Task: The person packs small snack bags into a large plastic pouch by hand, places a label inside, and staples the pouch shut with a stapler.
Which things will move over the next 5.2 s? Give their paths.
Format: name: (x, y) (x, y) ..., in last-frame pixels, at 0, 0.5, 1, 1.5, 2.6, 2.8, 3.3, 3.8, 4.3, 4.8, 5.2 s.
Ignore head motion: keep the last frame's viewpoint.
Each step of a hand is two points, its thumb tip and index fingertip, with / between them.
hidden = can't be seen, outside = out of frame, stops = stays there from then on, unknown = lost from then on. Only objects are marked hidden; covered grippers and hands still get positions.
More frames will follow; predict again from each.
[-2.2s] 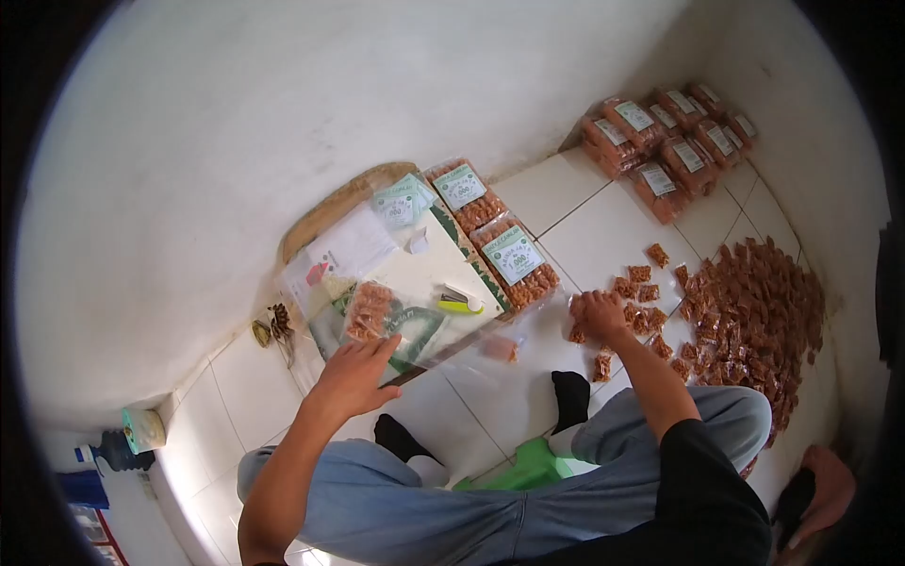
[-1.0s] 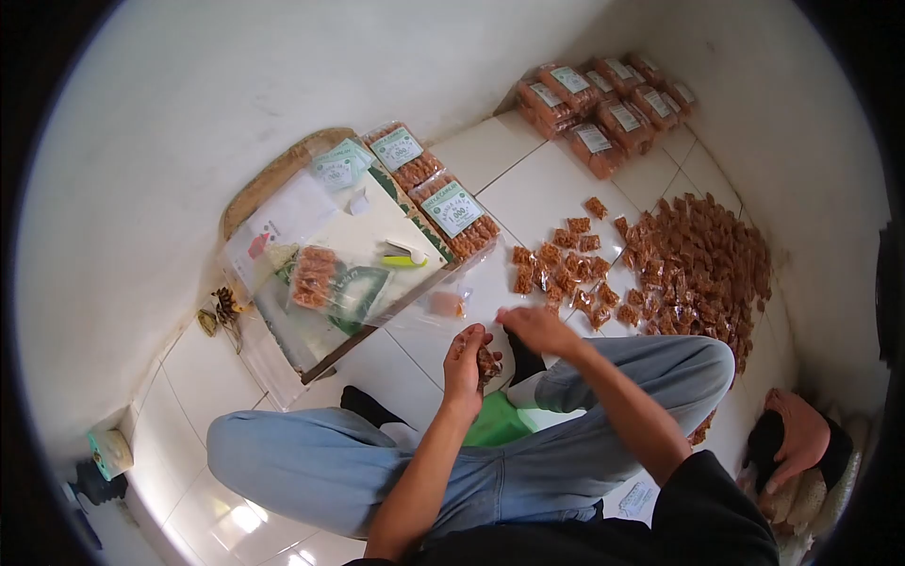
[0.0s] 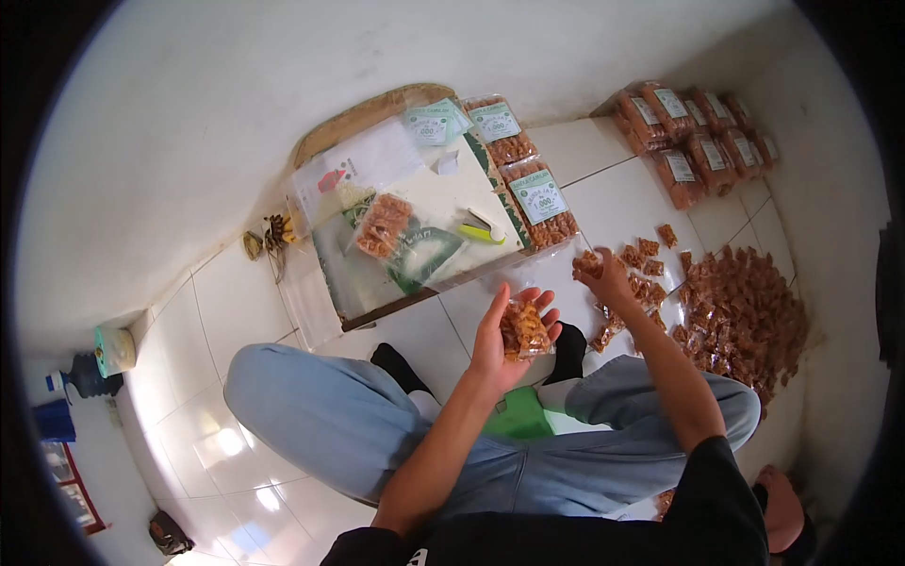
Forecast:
large clear plastic pouch: (413, 243) (413, 243) (413, 243) (413, 243) (413, 243) (413, 243) (413, 243) (413, 243) (413, 243) (426, 253) (428, 259)
bunch of small snack bags: (523, 328) (516, 320) (508, 324) (507, 325) (525, 339) (522, 337) (519, 346) (518, 343) (556, 339) (541, 307) (543, 328)
left hand: (498, 286)/(534, 293) (481, 290)/(516, 296) (481, 301)/(496, 301) (480, 304)/(506, 304) (516, 307)/(517, 306) (513, 307)/(515, 303) (506, 303)/(513, 307) (503, 303)/(510, 309) (528, 314)/(531, 325) (515, 313)/(497, 332) (496, 322)/(479, 324)
right hand: (578, 275)/(590, 253) (521, 333)/(532, 294) (508, 347)/(521, 300) (507, 361)/(500, 321) (533, 357)/(535, 313) (531, 354)/(536, 325) (525, 365)/(523, 324) (519, 373)/(521, 322) (545, 362)/(570, 315) (549, 311)/(545, 293) (538, 343)/(550, 307)

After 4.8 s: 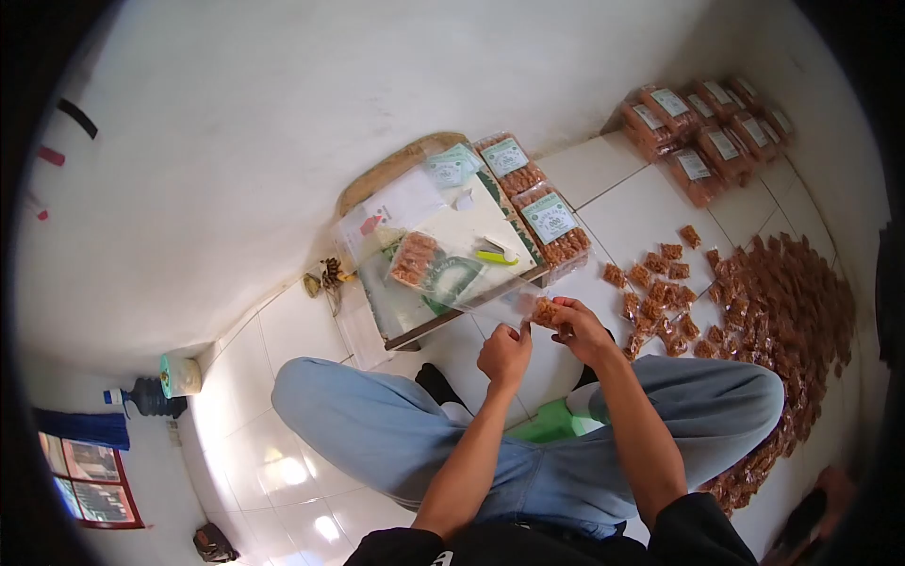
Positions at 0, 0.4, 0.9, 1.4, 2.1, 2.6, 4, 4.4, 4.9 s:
large clear plastic pouch: (447, 277) (441, 280) (439, 282) (435, 282) (435, 281) (435, 283) (423, 283) (426, 278) (433, 275)
bunch of small snack bags: (549, 314) (551, 333) (532, 325) (531, 319) (520, 322) (517, 322) (460, 294) (448, 288) (424, 289)
left hand: (527, 323)/(513, 342) (505, 330)/(489, 332) (506, 333)/(500, 335) (503, 340)/(491, 332) (501, 336)/(492, 335) (500, 334)/(493, 335) (504, 334)/(496, 332) (436, 295)/(430, 288) (409, 276)/(399, 262)
right hand: (554, 317)/(553, 302) (544, 346)/(558, 314) (532, 333)/(539, 308) (540, 315)/(534, 307) (519, 327)/(533, 308) (510, 329)/(524, 316) (462, 301)/(465, 278) (447, 306)/(438, 278) (439, 311)/(432, 273)

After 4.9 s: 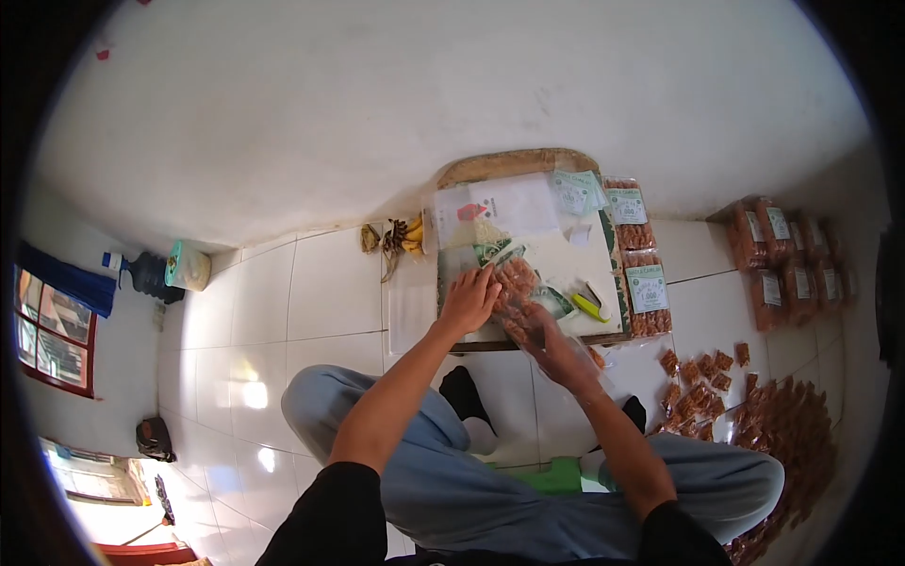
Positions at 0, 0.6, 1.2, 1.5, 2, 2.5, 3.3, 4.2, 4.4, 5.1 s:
bunch of small snack bags: hidden hidden hidden hidden hidden hidden (694, 391) (688, 370) (693, 365) (647, 297)
left hand: (499, 288)/(490, 267) (506, 283)/(491, 264) (516, 284)/(491, 269) (514, 281)/(488, 266) (514, 278)/(478, 262) (519, 277)/(481, 257) (515, 277)/(489, 252) (518, 278)/(493, 253) (519, 278)/(493, 252) (590, 262)/(595, 251)
right hand: (523, 343)/(533, 302) (521, 339)/(524, 298) (526, 339)/(524, 299) (538, 338)/(532, 304) (538, 329)/(532, 296) (534, 327)/(531, 300) (615, 414)/(599, 399) (667, 352)/(683, 354) (662, 356)/(681, 355) (626, 319)/(670, 240)

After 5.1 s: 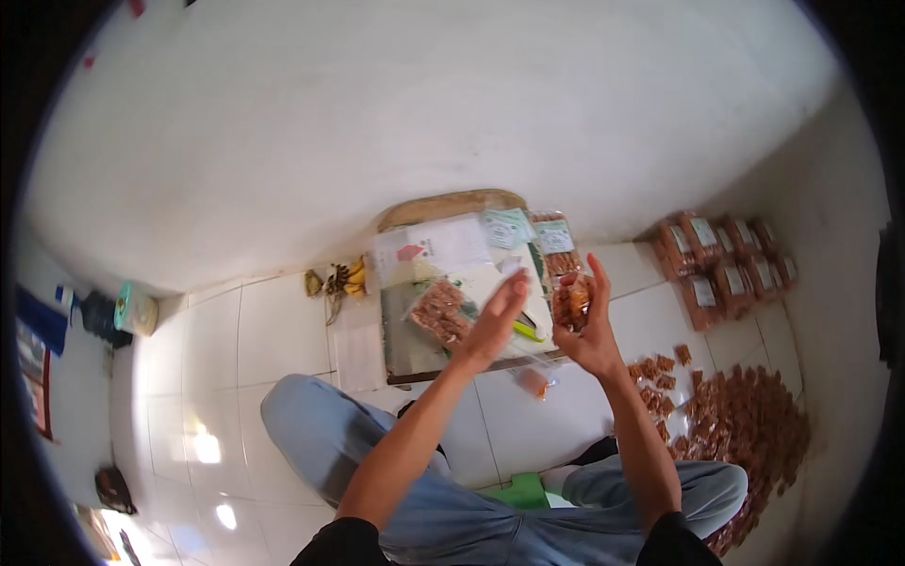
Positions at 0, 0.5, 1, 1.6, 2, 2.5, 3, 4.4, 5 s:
bunch of small snack bags: (571, 303) (484, 305) (508, 332) (559, 349) (595, 385) (550, 381) (550, 393) (491, 355) (485, 352)
left hand: (519, 282)/(524, 275) (450, 271)/(518, 275) (482, 288)/(533, 303) (552, 324)/(568, 338) (596, 368)/(587, 377) (537, 379)/(536, 363) (540, 377)/(536, 377) (524, 386)/(518, 388) (531, 387)/(527, 384)
right hand: (558, 328)/(589, 255) (498, 335)/(491, 267) (520, 321)/(537, 299) (553, 372)/(569, 327) (587, 399)/(600, 372) (553, 378)/(553, 374) (543, 378)/(534, 387) (487, 371)/(487, 336) (482, 374)/(481, 344)

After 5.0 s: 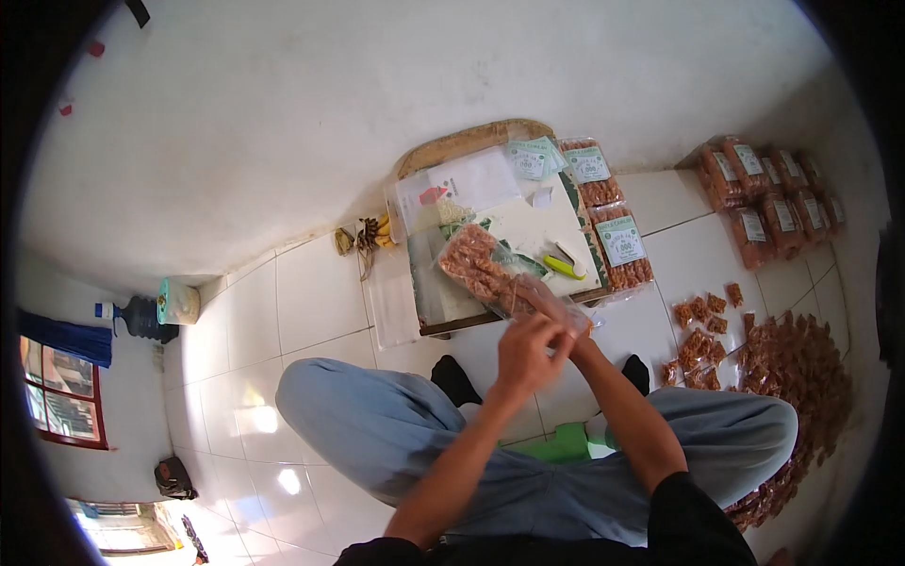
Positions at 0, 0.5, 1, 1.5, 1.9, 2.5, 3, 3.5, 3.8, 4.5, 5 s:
bunch of small snack bags: (515, 294) (515, 296) (522, 293) (528, 293) (523, 289) (534, 282) (532, 280) (535, 281) (536, 285) (513, 290) (511, 287)
left hand: (567, 332)/(562, 329) (509, 271)/(504, 266) (509, 274)/(505, 269) (520, 287)/(507, 267) (527, 302)/(515, 272) (536, 302)/(517, 249) (537, 300)/(523, 249) (539, 301)/(538, 253) (540, 301)/(547, 258) (485, 255)/(466, 237) (482, 252)/(465, 237)
right hand: (517, 318)/(515, 286) (523, 317)/(515, 290) (536, 310)/(538, 277) (538, 301)/(541, 275) (531, 299)/(537, 273) (549, 295)/(551, 272) (542, 288)/(542, 267) (542, 277)/(540, 269) (531, 276)/(525, 266) (527, 302)/(516, 275) (522, 290)/(516, 263)

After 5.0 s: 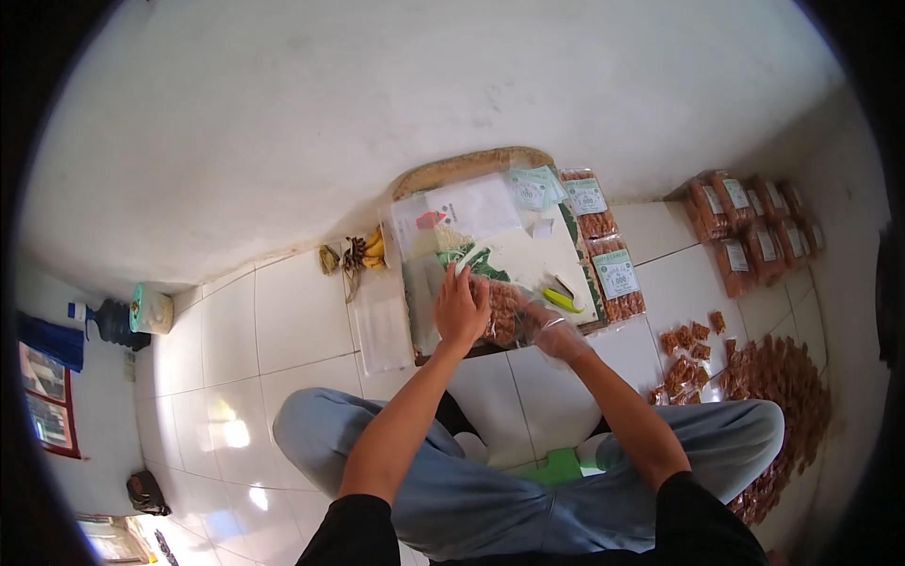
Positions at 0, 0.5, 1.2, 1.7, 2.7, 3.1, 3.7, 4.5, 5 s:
left hand: (484, 283)/(466, 267) (470, 289)/(460, 267) (480, 308)/(449, 279) (483, 304)/(452, 272) (490, 302)/(451, 270) (489, 302)/(449, 269) (487, 306)/(451, 269) (468, 290)/(446, 269) (477, 296)/(449, 269)
right hand: (523, 323)/(517, 295) (525, 329)/(519, 314) (517, 336)/(520, 335) (514, 343)/(513, 339) (536, 337)/(524, 314) (533, 333)/(530, 319) (519, 314)/(516, 307) (524, 323)/(516, 297) (522, 325)/(519, 308)

